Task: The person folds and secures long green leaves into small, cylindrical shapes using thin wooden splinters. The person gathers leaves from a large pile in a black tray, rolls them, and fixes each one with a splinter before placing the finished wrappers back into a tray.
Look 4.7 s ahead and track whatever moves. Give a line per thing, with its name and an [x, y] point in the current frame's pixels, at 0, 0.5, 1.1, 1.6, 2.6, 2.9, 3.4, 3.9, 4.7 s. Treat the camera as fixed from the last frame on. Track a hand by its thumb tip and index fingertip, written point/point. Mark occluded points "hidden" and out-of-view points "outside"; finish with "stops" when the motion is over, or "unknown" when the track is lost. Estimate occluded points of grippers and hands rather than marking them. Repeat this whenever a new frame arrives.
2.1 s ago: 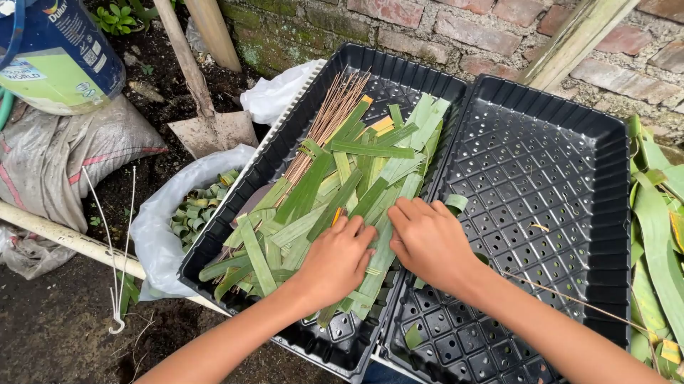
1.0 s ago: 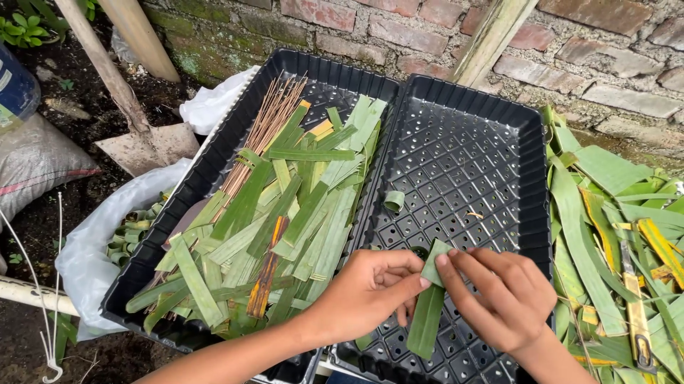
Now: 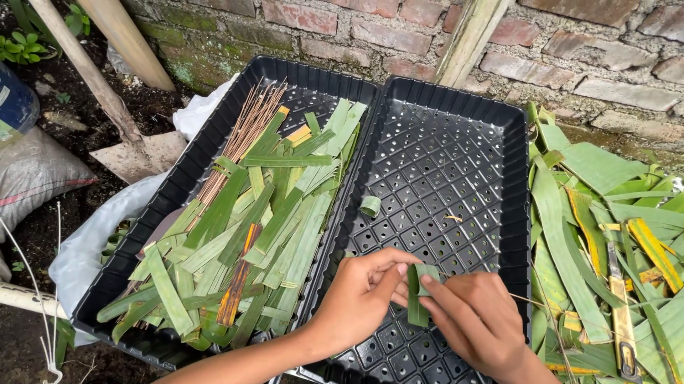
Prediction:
green leaf strip rolled into a ring: [420, 292] [419, 277] [449, 275] [462, 268] [483, 222] [485, 214] [483, 212] [475, 233] [478, 228]
thin wooden splinter: [528, 301] [528, 301] hidden hidden [478, 242] [476, 238] [472, 235] [475, 249] [473, 247]
left hand: [408, 268]/[428, 270] [408, 267]/[422, 253] [430, 283]/[430, 269] [457, 282]/[461, 275] [471, 233]/[471, 229] [473, 230]/[475, 226] [471, 228]/[472, 218] [465, 230]/[470, 240] [473, 247]/[469, 254]
right hand: [424, 301]/[428, 280] [416, 313]/[423, 281] [458, 282]/[459, 284] [461, 272]/[466, 282] [488, 247]/[480, 245] [486, 245]/[480, 240] [482, 240]/[475, 242] [484, 249]/[474, 255] [481, 244]/[482, 262]

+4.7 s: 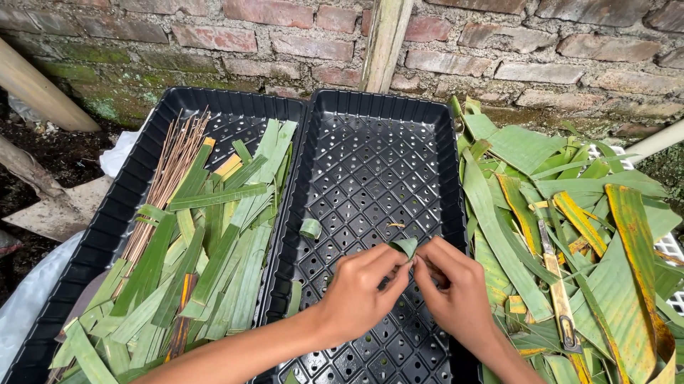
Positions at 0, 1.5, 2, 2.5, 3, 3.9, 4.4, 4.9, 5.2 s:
green leaf strip rolled into a ring: [405, 247] [387, 262] [373, 258] [315, 272] stops
thin wooden splinter: [416, 257] hidden [455, 260] stops
left hand: [407, 264]/[405, 272] [377, 259]/[388, 259] [351, 252]/[364, 245] [258, 290]/[271, 276] [206, 358]/[214, 315] [187, 340]/[191, 334] [157, 342]/[152, 316] [164, 347]/[138, 323] [169, 350]/[154, 334]
right hand: [417, 257]/[421, 276] [400, 263]/[400, 265] [386, 252]/[394, 261] [323, 264]/[328, 258] [242, 295]/[234, 279] [197, 293]/[199, 291] [246, 276]/[221, 281] [188, 266]/[174, 221] [176, 312]/[153, 297]

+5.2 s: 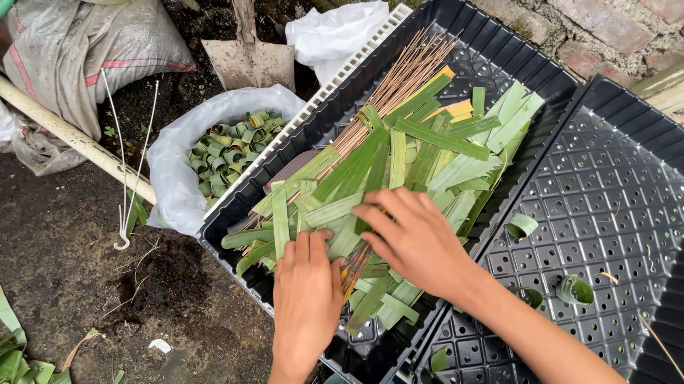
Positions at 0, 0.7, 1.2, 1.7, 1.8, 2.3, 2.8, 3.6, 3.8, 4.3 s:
flat dark green leaf strip: hidden [427, 224] [530, 300] [486, 179] [456, 150] hidden hidden hidden hidden hidden
green leaf strip rolled into a ring: hidden hidden hidden hidden hidden [466, 139] [542, 146] outside outside outside
left hand: [336, 261]/[330, 239] [358, 268]/[374, 256] [532, 305]/[508, 316] [468, 207]/[463, 202] [438, 171]/[432, 169] [431, 171]/[439, 150] [531, 195]/[534, 185] outside outside outside
right hand: [367, 235]/[358, 210] [418, 257]/[414, 257] [589, 340]/[598, 312] [576, 280]/[571, 267] [546, 239]/[541, 233] [478, 155]/[480, 153] [574, 184]/[567, 182] outside outside outside

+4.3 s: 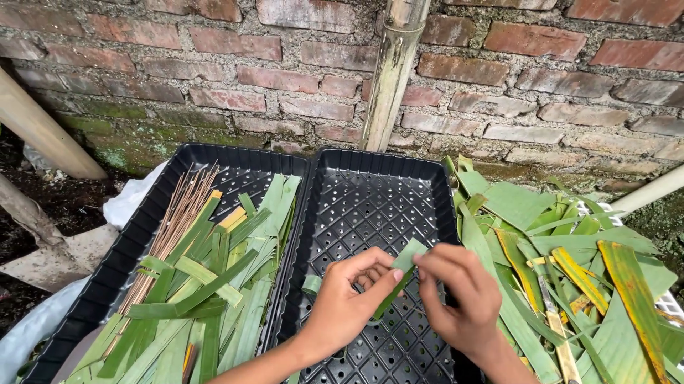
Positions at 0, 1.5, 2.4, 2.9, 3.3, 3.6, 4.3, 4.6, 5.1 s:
thin wooden splinter: [439, 321] [439, 321] [439, 321] [439, 321] [424, 301] [413, 287] [403, 266] stops
green leaf strip rolled into a ring: [399, 275] [401, 268] [410, 262] [407, 260] [395, 261] [394, 259] [397, 255] [399, 263] [395, 258]
left hand: [403, 273]/[405, 281] [393, 271]/[402, 258] [404, 277]/[407, 264] [403, 278]/[406, 266] [394, 267]/[394, 263] [392, 265]/[396, 259] [395, 269]/[397, 261] [394, 274]/[397, 277] [391, 264]/[395, 257]
right hand: [426, 269]/[419, 258] [402, 283]/[411, 279] [413, 269]/[412, 275] [410, 272]/[413, 274] [410, 300]/[424, 291] [419, 294]/[436, 306] [409, 278]/[415, 291] [412, 281]/[414, 298] [409, 272]/[413, 285]

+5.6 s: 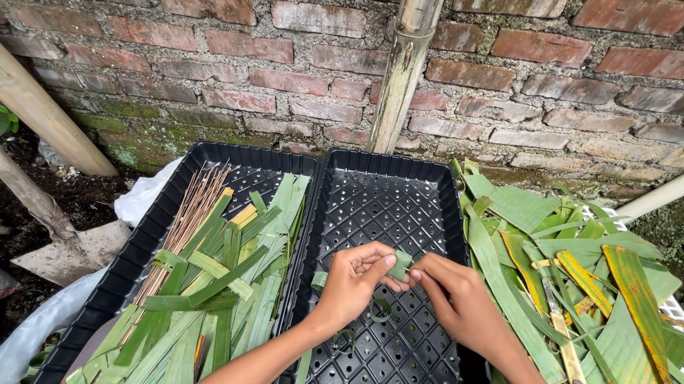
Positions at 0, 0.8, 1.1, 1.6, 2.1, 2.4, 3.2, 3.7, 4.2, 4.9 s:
thin wooden splinter: [410, 271] [411, 263] [412, 264] [408, 264] [428, 263] [448, 318] [437, 329] stops
green leaf strip rolled into a ring: [400, 266] [405, 256] [405, 256] [402, 252] [396, 248] [399, 250] [408, 261] [408, 261] [408, 260] [370, 287]
left hand: [397, 259]/[405, 263] [405, 267]/[409, 255] [405, 267]/[406, 271] [401, 260]/[405, 260] [393, 251]/[401, 253] [389, 248]/[400, 252] [403, 261]/[413, 263] [403, 262]/[415, 261] [403, 261]/[414, 259] [360, 288]/[365, 264]
right hand: [414, 273]/[414, 286] [413, 270]/[417, 283] [415, 269]/[414, 280] [409, 268]/[405, 282] [420, 269]/[435, 283] [432, 325]/[448, 330] [413, 265]/[415, 276] [412, 265]/[413, 273] [415, 263]/[412, 272] [397, 293]/[394, 280]

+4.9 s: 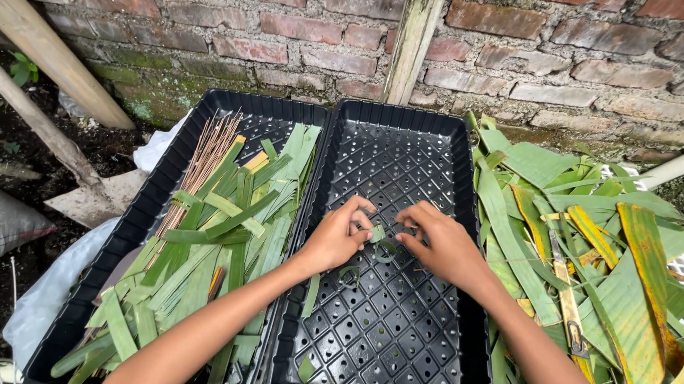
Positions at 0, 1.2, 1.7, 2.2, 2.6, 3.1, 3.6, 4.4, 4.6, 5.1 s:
flat green leaf strip with pale end: hidden hidden [216, 274] [216, 274] [216, 274] [228, 254] [259, 234] [194, 246] stops
left hand: [366, 234]/[372, 212] [240, 264]/[245, 237] [220, 304]/[219, 274] [214, 301]/[211, 263] [212, 298]/[217, 271] [206, 266]/[228, 256] [257, 247]/[260, 247] [237, 291]/[242, 285] [243, 291]/[247, 279] [234, 280]/[234, 276]
right hand: [402, 238]/[400, 226] [273, 248]/[273, 233] [250, 276]/[233, 248] [274, 274]/[258, 249] [251, 272]/[234, 259] [229, 263]/[244, 268] [283, 242]/[273, 224] [269, 260]/[266, 256] [261, 253]/[263, 255] [265, 229]/[252, 207]

